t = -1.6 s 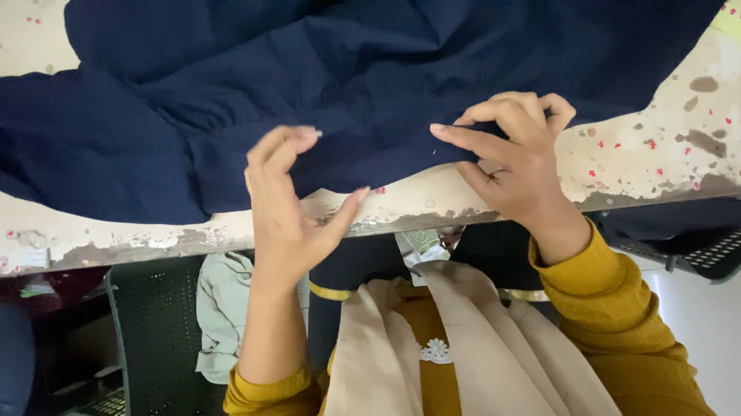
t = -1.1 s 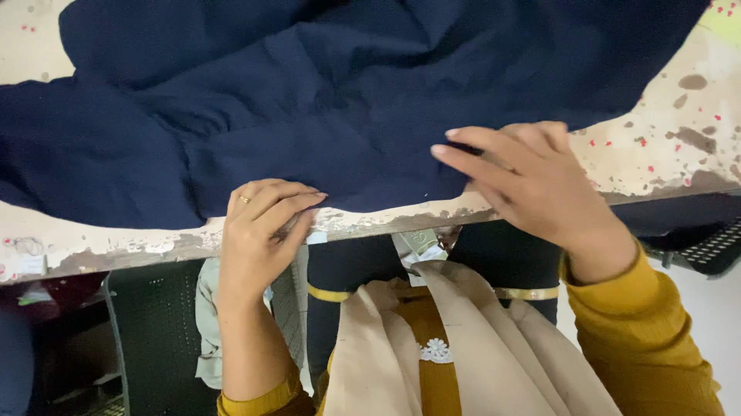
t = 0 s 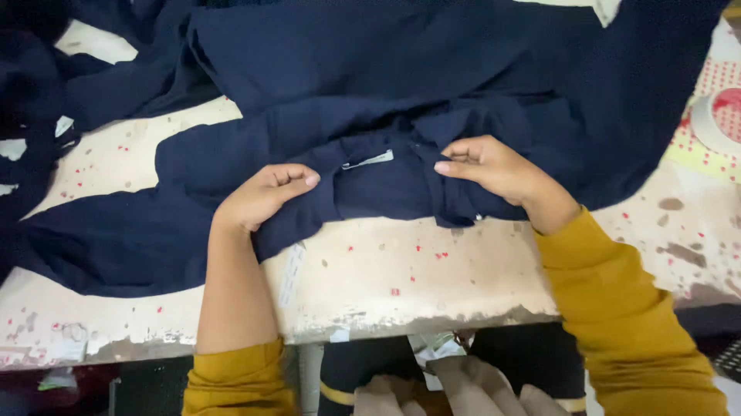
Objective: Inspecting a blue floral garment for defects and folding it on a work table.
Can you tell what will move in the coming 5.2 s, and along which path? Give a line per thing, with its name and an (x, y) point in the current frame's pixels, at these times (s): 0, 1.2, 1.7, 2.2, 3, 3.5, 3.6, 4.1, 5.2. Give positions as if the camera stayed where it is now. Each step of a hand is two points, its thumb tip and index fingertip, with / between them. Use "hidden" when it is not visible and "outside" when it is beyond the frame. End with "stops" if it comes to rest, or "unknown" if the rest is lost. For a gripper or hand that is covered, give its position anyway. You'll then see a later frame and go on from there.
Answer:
navy blue garment with white embroidered flowers: (382, 110) (398, 179) (406, 171) (396, 175) (382, 155) (382, 150) (382, 154) (379, 152) (379, 146)
left hand: (318, 178)/(322, 184) (248, 339)/(264, 321) (253, 169)/(250, 162) (335, 173)/(353, 148) (358, 226)/(361, 215) (356, 219)/(379, 213) (351, 211)/(375, 209) (379, 217)/(379, 209) (390, 219)/(381, 212)
right hand: (442, 165)/(440, 163) (547, 296)/(530, 285) (555, 139)/(553, 134) (430, 144)/(410, 158) (414, 206)/(417, 204) (396, 197)/(402, 193) (398, 198)/(401, 194) (389, 199)/(393, 197) (385, 198)/(386, 193)

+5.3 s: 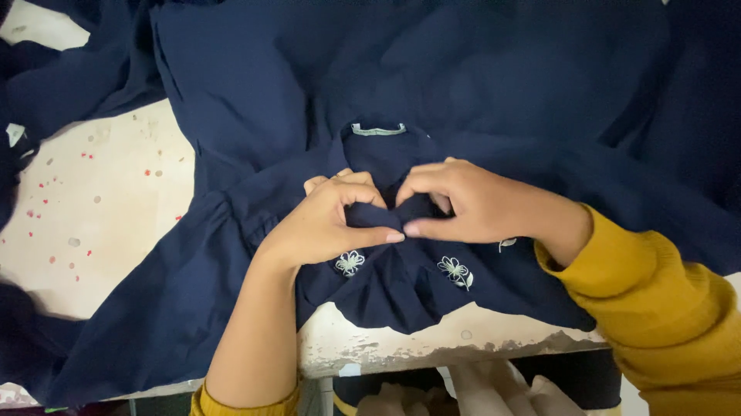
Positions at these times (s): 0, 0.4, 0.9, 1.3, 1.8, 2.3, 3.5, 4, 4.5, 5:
left hand: (400, 237)/(390, 226) (400, 238)/(390, 221) (405, 233)/(392, 227) (407, 234)/(393, 228) (401, 247)/(386, 239) (391, 228)/(385, 223) (388, 208)/(375, 210) (396, 213)/(373, 214) (347, 170)/(320, 163) (392, 203)/(366, 144)
right hand: (406, 222)/(403, 208) (405, 220)/(402, 220) (404, 228)/(412, 226) (397, 216)/(413, 228) (390, 210)/(408, 230) (395, 209)/(409, 215) (426, 173)/(440, 165) (392, 198)/(401, 199) (398, 190)/(403, 186) (394, 195)/(404, 171)

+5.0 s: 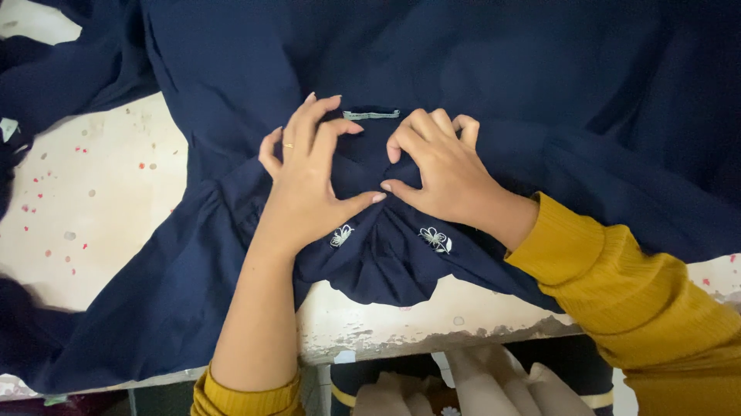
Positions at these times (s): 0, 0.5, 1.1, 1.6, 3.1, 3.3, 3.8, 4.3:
navy blue garment with white embroidered flowers: (375, 136) (375, 136) (371, 136) (374, 138) (452, 189) (422, 196) (362, 169) (340, 193)
left hand: (385, 193)/(358, 134) (386, 198)/(363, 140) (380, 196)/(359, 123) (339, 175)/(342, 129) (325, 169)/(299, 123) (202, 177)/(192, 160) (297, 217)/(285, 164) (232, 233)/(230, 201)
right hand: (387, 186)/(397, 162) (393, 164)/(396, 170) (396, 190)/(393, 193) (405, 188)/(392, 194) (676, 170)/(669, 137) outside (628, 198)/(601, 166) (636, 165)/(594, 140)

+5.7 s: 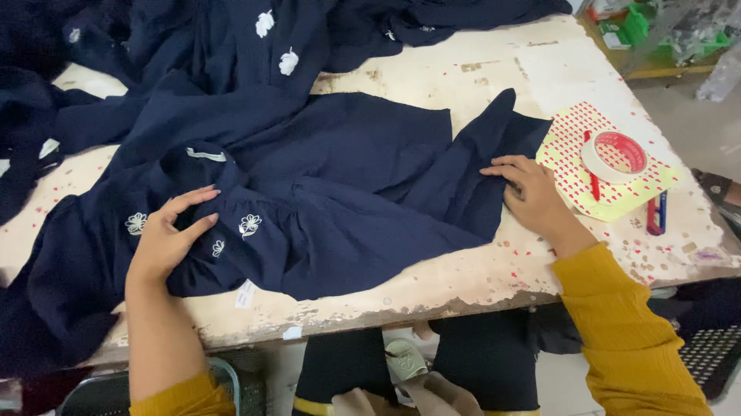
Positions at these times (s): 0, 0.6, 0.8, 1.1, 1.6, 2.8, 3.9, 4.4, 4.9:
left hand: (216, 220)/(219, 195) (216, 219)/(217, 194) (216, 219)/(217, 195) (216, 221)/(217, 197) (219, 223)/(218, 199) (220, 220)/(220, 196) (218, 218)/(218, 196) (211, 216)/(212, 199) (257, 230)/(253, 200)
right hand: (512, 188)/(481, 177) (514, 186)/(481, 174) (513, 186)/(481, 173) (514, 188)/(481, 175) (510, 191)/(483, 177) (512, 186)/(482, 174) (511, 187)/(482, 174) (511, 179)/(488, 179) (571, 201)/(552, 166)

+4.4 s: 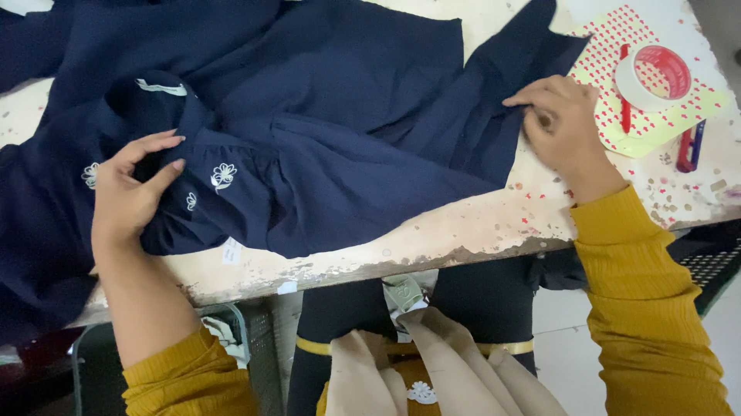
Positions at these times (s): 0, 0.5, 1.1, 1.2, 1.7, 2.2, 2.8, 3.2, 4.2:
navy blue garment with white embroidered flowers: (278, 129) (280, 132) (252, 142) (250, 149) (232, 160) (235, 192) (250, 168) (213, 140) (242, 126)
left hand: (179, 162)/(177, 142) (234, 180)/(224, 143) (147, 143)/(125, 122) (172, 134)/(135, 119) (13, 289)/(7, 269) (113, 283)/outside (183, 190)/(179, 166) (146, 143)/(114, 114) (246, 222)/(220, 175)
right hand: (533, 109)/(506, 108) (603, 135)/(586, 92) (599, 215)/(596, 182) (590, 206)/(582, 189) (657, 155)/(664, 138) (621, 190)/(608, 174) (632, 111)/(606, 115) (567, 155)/(581, 137) (540, 196)/(530, 166)

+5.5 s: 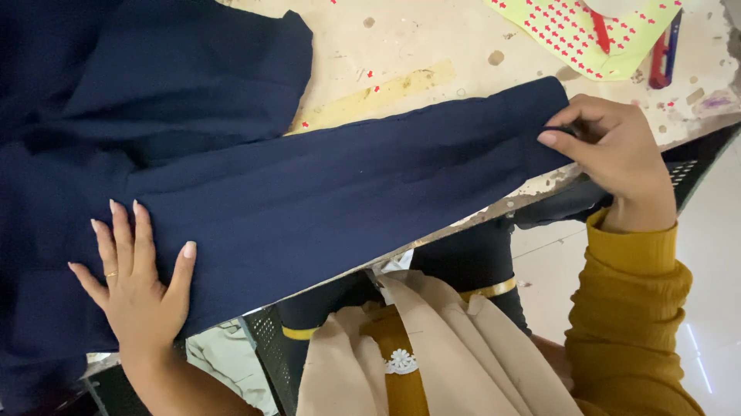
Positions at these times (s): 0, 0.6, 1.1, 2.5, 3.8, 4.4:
navy blue garment with white embroidered flowers: (162, 150) (159, 152) (153, 154) (88, 193) (80, 184) (137, 191)
left hand: (191, 249)/(138, 206) (188, 247)/(138, 203) (188, 248)/(137, 204) (17, 337)/outside outside (170, 297)/(160, 296)
right hand: (539, 137)/(543, 132) (530, 135)/(542, 136) (526, 133)/(560, 121) (482, 148)/(485, 90) (475, 144)/(479, 87) (480, 148)/(481, 95)

